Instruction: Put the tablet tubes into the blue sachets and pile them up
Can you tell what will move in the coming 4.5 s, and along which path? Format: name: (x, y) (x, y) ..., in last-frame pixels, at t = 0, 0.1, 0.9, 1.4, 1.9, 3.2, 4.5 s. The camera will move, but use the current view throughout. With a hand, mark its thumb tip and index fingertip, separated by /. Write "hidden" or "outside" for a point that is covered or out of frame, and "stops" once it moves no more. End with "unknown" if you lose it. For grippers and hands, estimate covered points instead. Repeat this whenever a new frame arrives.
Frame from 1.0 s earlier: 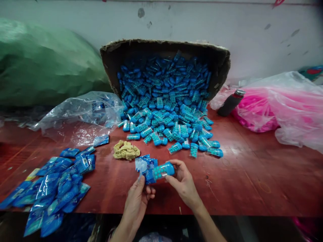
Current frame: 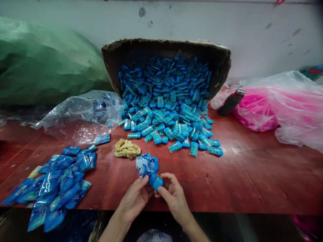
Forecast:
blue-capped tablet tube: (156, 182) (155, 185) (158, 186) (156, 183) (155, 185) (141, 183) hidden
blue sachet: (147, 174) (149, 177) (151, 180) (150, 178) (149, 180) (137, 178) (93, 172)
left hand: (151, 176)/(152, 176) (151, 176)/(153, 175) (157, 182)/(160, 188) (152, 178)/(152, 176) (147, 174)/(147, 175) (134, 177)/(138, 174) (145, 173)/(146, 173)
right hand: (158, 188)/(159, 180) (156, 192)/(158, 182) (158, 194)/(155, 177) (157, 191)/(157, 179) (156, 192)/(157, 181) (159, 190)/(157, 175) (149, 175)/(148, 163)

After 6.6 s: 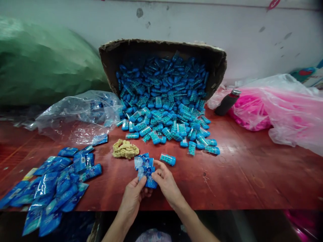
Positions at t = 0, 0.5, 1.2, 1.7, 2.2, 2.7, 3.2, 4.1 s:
blue-capped tablet tube: (168, 159) (168, 159) (167, 158) (165, 177) (162, 182) (160, 184) (155, 188) (152, 194)
blue sachet: (147, 178) (147, 186) (149, 185) (147, 178) (146, 180) (148, 180) (146, 179) (147, 183)
left hand: (148, 177)/(149, 182) (146, 177)/(145, 182) (147, 177)/(148, 185) (143, 173)/(145, 180) (143, 174)/(145, 180) (144, 174)/(145, 181) (150, 176)/(150, 175) (150, 184)/(155, 180)
right hand: (152, 173)/(152, 162) (152, 179)/(151, 166) (166, 164)/(164, 156) (166, 183)/(162, 171) (164, 188)/(157, 178) (161, 191)/(155, 180) (154, 193)/(150, 180) (152, 209)/(156, 171)

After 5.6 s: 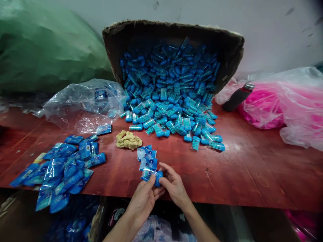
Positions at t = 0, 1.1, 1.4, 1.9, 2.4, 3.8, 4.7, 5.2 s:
blue sachet: (95, 160) (95, 160) (95, 160) (96, 160) (80, 165) hidden hidden hidden
blue sachet: (150, 175) (106, 173) (93, 172) (93, 172) (82, 177) stops
blue-capped tablet tube: (195, 143) (195, 143) (195, 143) (195, 143) (195, 143) (195, 143) (182, 155) (182, 158)
blue sachet: hidden hidden hidden hidden (145, 164) (148, 163) (149, 167) (151, 171)
left hand: (156, 174)/(161, 172) (119, 154)/(115, 146) (129, 157)/(128, 150) (122, 165)/(119, 158) (135, 167)/(131, 159) (155, 166)/(151, 166) (151, 169)/(149, 175) (154, 169)/(154, 169)
right hand: (159, 179)/(158, 165) (134, 152)/(136, 141) (136, 150)/(136, 144) (153, 163)/(153, 167) (153, 165)/(149, 166) (154, 160)/(154, 169) (180, 155)/(182, 150) (157, 165)/(155, 168)

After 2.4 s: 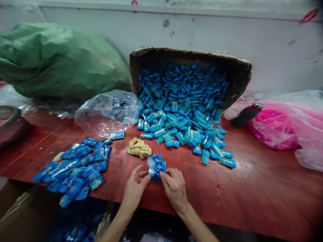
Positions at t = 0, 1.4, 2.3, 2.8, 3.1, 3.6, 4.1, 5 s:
blue-capped tablet tube: (205, 157) (205, 157) (192, 167) (193, 170) (193, 170) (188, 171) (179, 179) (178, 182)
blue sachet: (156, 173) (171, 171) (169, 175) (175, 178) (173, 178) (168, 177) (166, 174) (169, 175)
left hand: (147, 174)/(142, 166) (167, 176)/(162, 176) (162, 178)/(161, 185) (166, 179)/(165, 179) (163, 183)/(159, 178) (158, 181)/(160, 185) (159, 178)/(160, 182) (161, 177)/(160, 183)
right hand: (164, 175)/(160, 175) (166, 170)/(165, 179) (191, 167)/(193, 162) (169, 175)/(166, 178) (167, 174)/(164, 180) (188, 173)/(187, 167) (178, 180)/(177, 173) (177, 184)/(174, 176)

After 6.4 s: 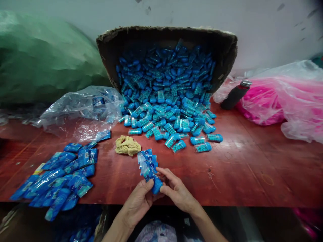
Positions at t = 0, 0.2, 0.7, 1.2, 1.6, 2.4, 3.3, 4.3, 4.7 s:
blue sachet: (150, 176) (150, 176) (87, 167) (87, 167) (84, 168) (87, 171) stops
blue sachet: hidden hidden hidden hidden hidden hidden (145, 165) (145, 172) (148, 172)
left hand: (154, 180)/(158, 179) (155, 179)/(160, 177) (108, 176)/(117, 168) (128, 152)/(124, 142) (121, 160)/(113, 151) (142, 173)/(142, 166) (139, 171)/(139, 164) (147, 170)/(147, 172) (149, 168)/(148, 172)
right hand: (161, 187)/(155, 169) (161, 186)/(155, 169) (153, 169)/(149, 160) (132, 153)/(129, 150) (154, 169)/(151, 165) (152, 164)/(153, 166) (154, 166)/(153, 166) (149, 169)/(148, 168) (152, 169)/(151, 174)

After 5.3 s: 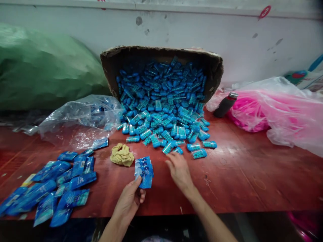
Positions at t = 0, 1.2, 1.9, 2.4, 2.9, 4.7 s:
blue-capped tablet tube: (176, 153) (157, 180) (156, 182) (152, 184) (151, 191) hidden
left hand: (144, 177)/(142, 185) (142, 175)/(141, 184) (145, 176)/(148, 176) (148, 177)/(150, 177) (148, 179)/(152, 178) unknown
right hand: (168, 161)/(165, 158) (158, 185)/(153, 173) (155, 188)/(149, 177) (154, 190)/(154, 175) (148, 206)/(152, 173) (145, 154)/(143, 146)

